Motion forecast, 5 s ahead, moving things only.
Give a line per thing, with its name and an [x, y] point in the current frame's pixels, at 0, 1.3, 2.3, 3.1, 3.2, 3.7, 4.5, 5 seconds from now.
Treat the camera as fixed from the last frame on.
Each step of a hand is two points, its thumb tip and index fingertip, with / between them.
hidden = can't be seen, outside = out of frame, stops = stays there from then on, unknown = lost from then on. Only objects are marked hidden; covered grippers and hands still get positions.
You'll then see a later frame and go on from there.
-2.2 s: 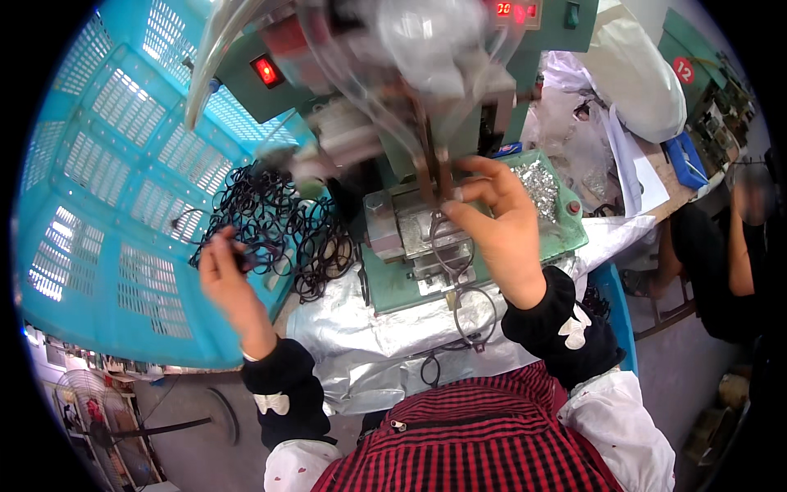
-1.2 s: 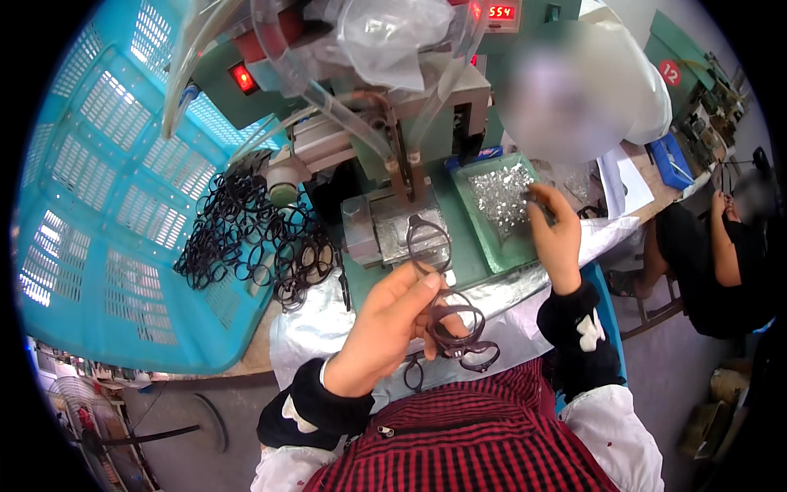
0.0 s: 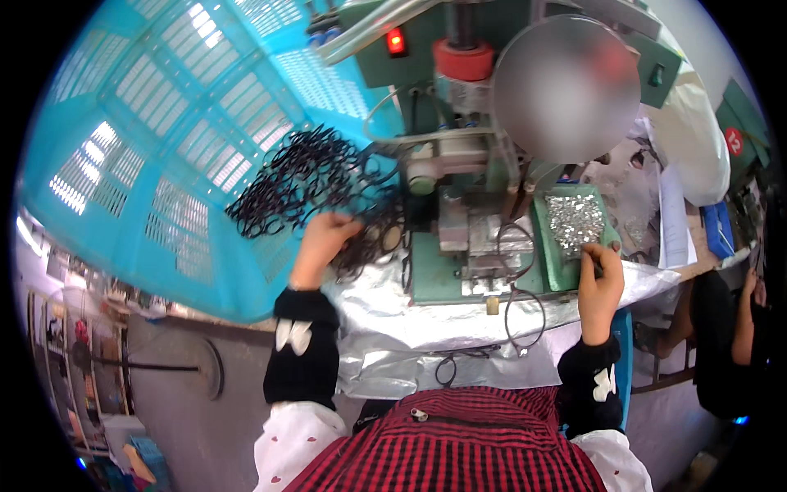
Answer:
dark eyeglass frame: [366, 230] [518, 285] [519, 287] [519, 287] [519, 287] [519, 287] hidden hidden
dark eyeglass frame: hidden hidden hidden [361, 244] [364, 243] [514, 304] [518, 285] [518, 285]
left hand: [358, 228]/[352, 230] [514, 265]/[530, 293] [371, 203]/[370, 202] [365, 244]/[373, 242] [365, 242]/[373, 240] [504, 279]/[522, 301] [317, 284]/[314, 279] [329, 220]/[324, 220]
right hand: [586, 257]/[589, 249] [590, 221]/[599, 193] [577, 237]/[579, 229] [520, 217]/[535, 189] [520, 224]/[536, 193] [553, 236]/[563, 193] [587, 236]/[587, 231] [603, 270]/[607, 262]

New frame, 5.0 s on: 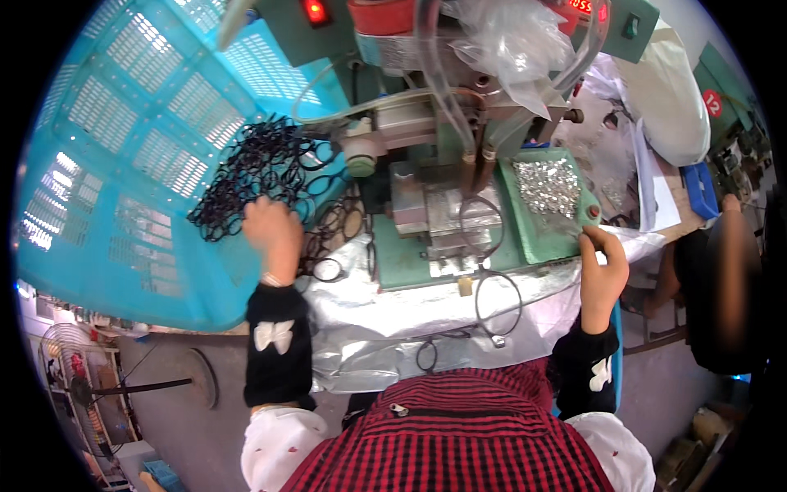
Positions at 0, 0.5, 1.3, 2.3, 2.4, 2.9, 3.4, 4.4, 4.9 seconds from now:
dark eyeglass frame: hidden [300, 217] [477, 247] [481, 268] [481, 268] [481, 268] [481, 268] hidden hidden
dark eyeglass frame: hidden hidden hidden hidden hidden hidden [304, 204] [487, 266] [489, 266]
left hand: [288, 212]/[282, 213] [298, 216]/[300, 219] [465, 283]/[474, 278] [163, 250]/[162, 236] [237, 197]/[230, 189] [246, 213]/[240, 214] [298, 205]/[290, 196] [457, 302]/[475, 294] [257, 268]/[252, 258]
right hand: [583, 237]/[587, 228] [487, 187]/[501, 155] [531, 198]/[537, 151] [567, 220]/[571, 215] [576, 223]/[577, 217] [565, 228]/[569, 225] [482, 188]/[493, 154] [486, 174]/[485, 175] [514, 178]/[515, 168]

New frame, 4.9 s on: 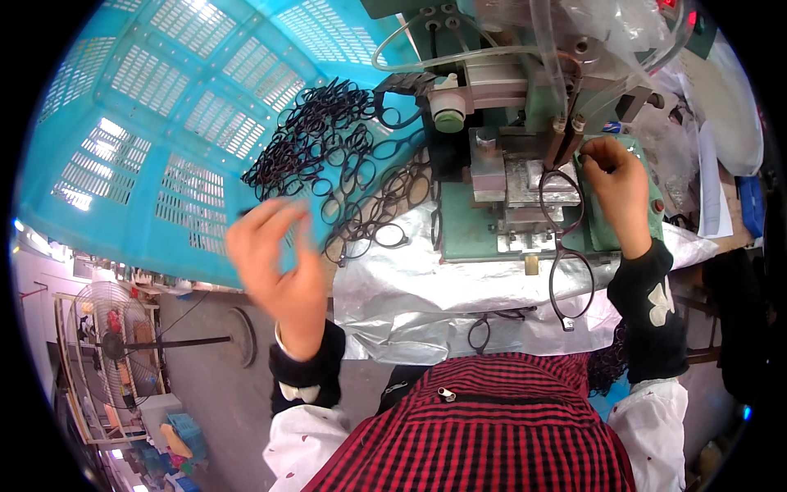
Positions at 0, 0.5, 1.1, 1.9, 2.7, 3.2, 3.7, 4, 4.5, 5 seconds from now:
dark eyeglass frame: hidden hidden [367, 173] [557, 245] [557, 247] [557, 247] [557, 247] hidden hidden hidden
dark eyeglass frame: hidden hidden hidden hidden hidden [386, 199] [357, 169] [435, 92] [565, 244] [564, 244]
left hand: [318, 227]/[314, 216] [361, 171]/[359, 168] [357, 183]/[355, 169] [540, 259]/[558, 259] [357, 230]/[345, 232] [369, 212]/[363, 194] [361, 156]/[342, 137] [444, 128]/[420, 106] [543, 257]/[552, 256] [309, 243]/[300, 238]
right hand: [585, 160]/[587, 150] [642, 234]/[644, 222] [559, 166]/[572, 130] [620, 216]/[624, 208] [630, 203]/[632, 200] [629, 210]/[631, 207] [557, 166]/[570, 134] [568, 183]/[575, 125] [637, 220]/[641, 203] [633, 213]/[635, 210]

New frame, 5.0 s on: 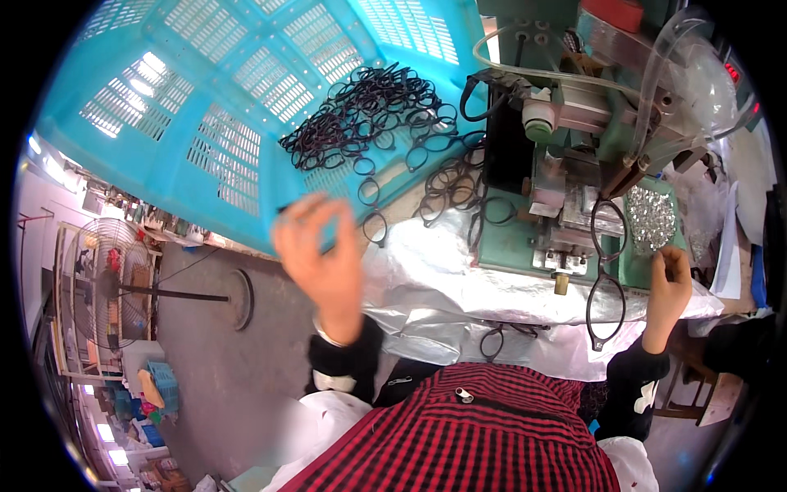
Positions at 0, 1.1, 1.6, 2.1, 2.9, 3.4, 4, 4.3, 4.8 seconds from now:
dark eyeglass frame: hidden [409, 149] [560, 225] [601, 275] [603, 272] [603, 272] hidden hidden hidden
dark eyeglass frame: hidden hidden hidden hidden hidden [433, 162] [511, 65] [602, 273] [606, 273]
left hand: [352, 219]/[345, 212] [398, 157]/[399, 151] [532, 274]/[555, 256] [587, 285]/[608, 283] [393, 152]/[395, 140] [422, 158]/[434, 162] [535, 89]/[554, 72] [600, 247]/[615, 289] [539, 279]/[552, 297]
right hand: [657, 256]/[660, 254] [615, 198]/[634, 172] [617, 233]/[636, 178] [644, 261]/[650, 257] [648, 248]/[652, 241] [635, 224]/[641, 199] [616, 205]/[632, 164] [642, 217]/[651, 199] [656, 233]/[660, 227]

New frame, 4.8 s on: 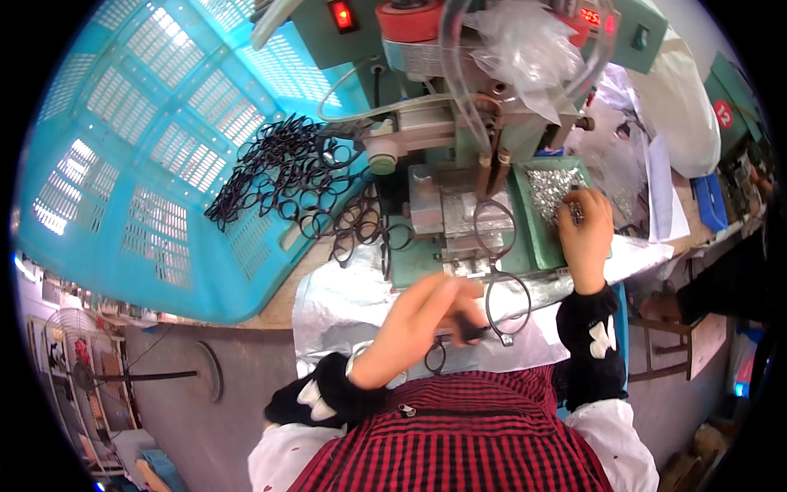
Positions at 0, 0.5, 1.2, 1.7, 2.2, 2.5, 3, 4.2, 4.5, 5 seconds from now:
dark eyeglass frame: hidden hidden hidden [310, 216] [504, 262] [503, 269] [501, 268] [501, 268] hidden hidden
dark eyeglass frame: hidden hidden hidden hidden hidden hidden hidden [318, 207] [427, 225] [364, 124]
left hand: [445, 290]/[466, 303] [365, 423]/[360, 403] [299, 281]/[298, 268] [307, 254]/[309, 245] [476, 302]/[485, 300] [477, 313]/[489, 305] [230, 227]/[228, 217] [298, 212]/[294, 188] [413, 239]/[396, 210] [339, 151]/[339, 131]
right hand: [570, 208]/[573, 202] [569, 198]/[569, 192] [521, 201]/[523, 180] [490, 196]/[503, 156] [593, 213]/[601, 190] [566, 224]/[575, 217] [564, 203]/[564, 197] [492, 198]/[505, 155] [493, 211]/[510, 156] [562, 214]/[562, 205]

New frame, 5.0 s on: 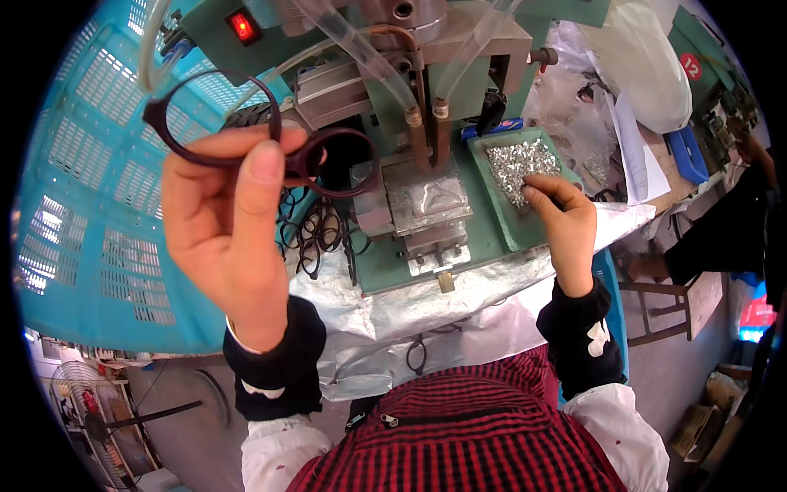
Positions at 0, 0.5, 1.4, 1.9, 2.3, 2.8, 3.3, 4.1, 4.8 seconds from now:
dark eyeglass frame: [271, 138] [273, 145] [457, 263] [464, 266] [464, 266] [464, 266] [464, 266] hidden hidden
dark eyeglass frame: hidden hidden hidden hidden hidden [293, 232] [262, 177] [464, 260] [464, 260]
left hand: [255, 170]/[253, 149] [251, 184]/[246, 158] [450, 290]/[460, 278] [214, 261]/[211, 250] [242, 251]/[242, 248] [285, 234]/[287, 234] [269, 202]/[259, 175] [364, 348]/[360, 342] [250, 209]/[244, 200]
right hand: [527, 190]/[526, 181] [440, 182]/[455, 138] [549, 212]/[554, 210] [538, 193]/[538, 179] [579, 228]/[582, 219] [453, 181]/[461, 148] [452, 200]/[456, 148] [535, 188]/[538, 183] [577, 225]/[579, 215]

